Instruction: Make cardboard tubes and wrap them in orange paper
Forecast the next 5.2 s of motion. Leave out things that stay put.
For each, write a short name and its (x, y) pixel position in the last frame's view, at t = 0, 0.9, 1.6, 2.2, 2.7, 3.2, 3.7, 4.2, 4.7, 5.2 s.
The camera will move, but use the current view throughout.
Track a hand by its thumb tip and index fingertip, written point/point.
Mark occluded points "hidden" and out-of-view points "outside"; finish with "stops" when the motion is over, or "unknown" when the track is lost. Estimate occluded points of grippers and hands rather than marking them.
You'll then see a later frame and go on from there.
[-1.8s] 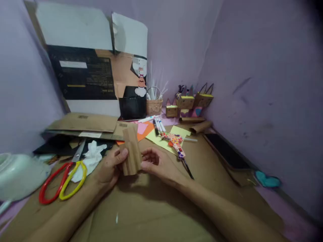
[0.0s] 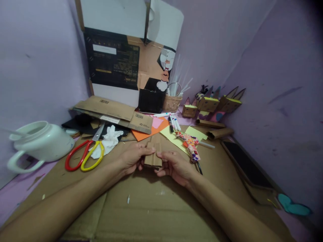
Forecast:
long cardboard tube: (155, 148) (152, 150) (157, 150) (160, 150) (155, 150) (155, 149) (155, 151) (160, 159) (157, 153) (156, 156)
short cardboard tube: (153, 159) (150, 163) (153, 165) (156, 164) (153, 160) (152, 163) (154, 165) (155, 170) (153, 163) (152, 165)
black pen: (171, 124) (171, 124) (171, 124) (171, 124) (171, 124) (171, 124) (171, 124) (171, 124) (188, 130) (240, 148)
left hand: (158, 149)/(149, 154) (157, 152)/(150, 156) (162, 154)/(157, 163) (164, 157)/(155, 162) (158, 149)/(154, 154) (160, 155)/(159, 157) (157, 159)/(157, 158) (155, 169)/(155, 164) (153, 163)/(153, 157) unknown
right hand: (156, 154)/(158, 158) (152, 158)/(157, 161) (154, 157)/(152, 158) (159, 157)/(160, 160) (159, 150)/(159, 156) (157, 155)/(154, 159) (219, 119)/(216, 120) (171, 116)/(173, 114) unknown

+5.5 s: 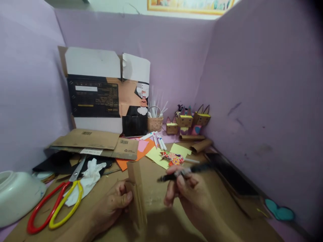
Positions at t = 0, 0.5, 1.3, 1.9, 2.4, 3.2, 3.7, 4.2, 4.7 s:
black pen: (186, 172) (183, 190) (179, 193) (184, 190) (179, 194) (183, 192) (179, 196) (187, 179) (179, 190)
left hand: (136, 196)/(137, 201) (139, 197)/(142, 197) (139, 199)/(140, 201) (138, 199)/(140, 201) (139, 200)/(141, 203) (138, 200)/(141, 202) (138, 200)/(142, 203) (139, 194)/(143, 192) (140, 198)/(144, 199)
right hand: (176, 176)/(168, 171) (163, 186)/(157, 184) (159, 192)/(154, 189) (163, 188)/(159, 186) (159, 193)/(154, 191) (161, 191)/(157, 187) (159, 196)/(153, 192) (168, 178)/(163, 179) (160, 188)/(156, 186)

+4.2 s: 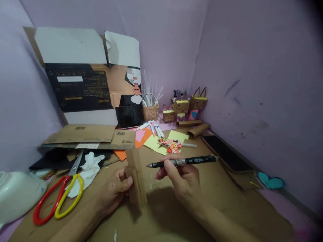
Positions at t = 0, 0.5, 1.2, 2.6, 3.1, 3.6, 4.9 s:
long cardboard tube: (137, 176) (138, 179) (138, 180) (138, 181) (128, 169) hidden (129, 171)
short cardboard tube: (132, 187) (134, 189) (133, 190) (133, 191) (125, 183) hidden (127, 176)
black pen: (183, 161) (175, 173) (177, 173) (180, 167) (177, 136) (156, 129) (162, 134)
left hand: (136, 181)/(141, 178) (137, 184)/(142, 184) (137, 186)/(143, 182) (136, 186)/(143, 184) (126, 173)/(133, 173) unknown
right hand: (164, 162)/(159, 164) (156, 173)/(152, 171) (158, 172)/(154, 172) (160, 167)/(156, 170) (172, 139)/(165, 131) (153, 133)/(146, 128) (133, 183)/(133, 162)

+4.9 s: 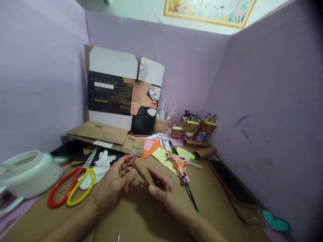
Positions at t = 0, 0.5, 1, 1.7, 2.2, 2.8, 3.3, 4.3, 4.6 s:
long cardboard tube: (143, 175) (139, 185) (142, 182) (142, 176) (145, 180) outside outside (148, 229) (148, 230)
short cardboard tube: (140, 179) (138, 189) (145, 194) (126, 166) stops
left hand: (137, 168)/(133, 156) (139, 175)/(136, 166) (142, 175)/(142, 169) (136, 185)/(142, 180) (134, 186)/(139, 181) (153, 233)/(151, 231) (148, 223)/(142, 219) (152, 213)/(143, 220) (151, 215)/(143, 220)
right hand: (148, 186)/(145, 167) (141, 199)/(136, 188) (140, 195)/(138, 192) (163, 180)/(159, 167) (150, 196)/(151, 182) outside (149, 232)/(154, 210) (155, 220)/(164, 213) (154, 221)/(164, 211)

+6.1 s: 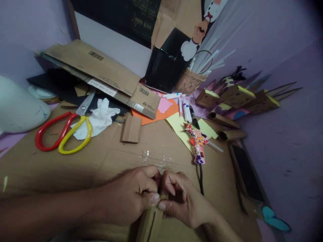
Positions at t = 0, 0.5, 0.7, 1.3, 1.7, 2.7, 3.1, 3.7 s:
long cardboard tube: (151, 220) (151, 220) (151, 218) (152, 210) (145, 190) (139, 187) (139, 183) (161, 174)
floral hot glue gun: (196, 139) (196, 139) (196, 139) (196, 139) (196, 139) (189, 153) (192, 152) (197, 149)
left hand: (156, 199)/(146, 207) (158, 196)/(144, 201) (155, 198)/(143, 201) (153, 188)/(145, 193) (147, 163)/(133, 171) (135, 170)/(132, 171) (134, 168)/(129, 169) (149, 148)/(141, 158)
right hand: (158, 210)/(175, 195) (159, 209)/(169, 196) (160, 209)/(166, 195) (160, 199)/(161, 187) (196, 155)/(196, 145) (182, 173)/(175, 164) unknown

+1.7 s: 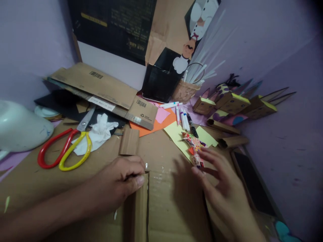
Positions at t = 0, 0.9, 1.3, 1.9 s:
long cardboard tube: (141, 208) (137, 204) (136, 200) (158, 190)
floral hot glue gun: (194, 145) (186, 165) (189, 164) (193, 161)
left hand: (143, 178)/(129, 188) (133, 185)/(129, 186) (132, 183)/(125, 185) (146, 162)/(138, 173)
right hand: (193, 167)/(194, 156) (180, 188)/(173, 176) unknown

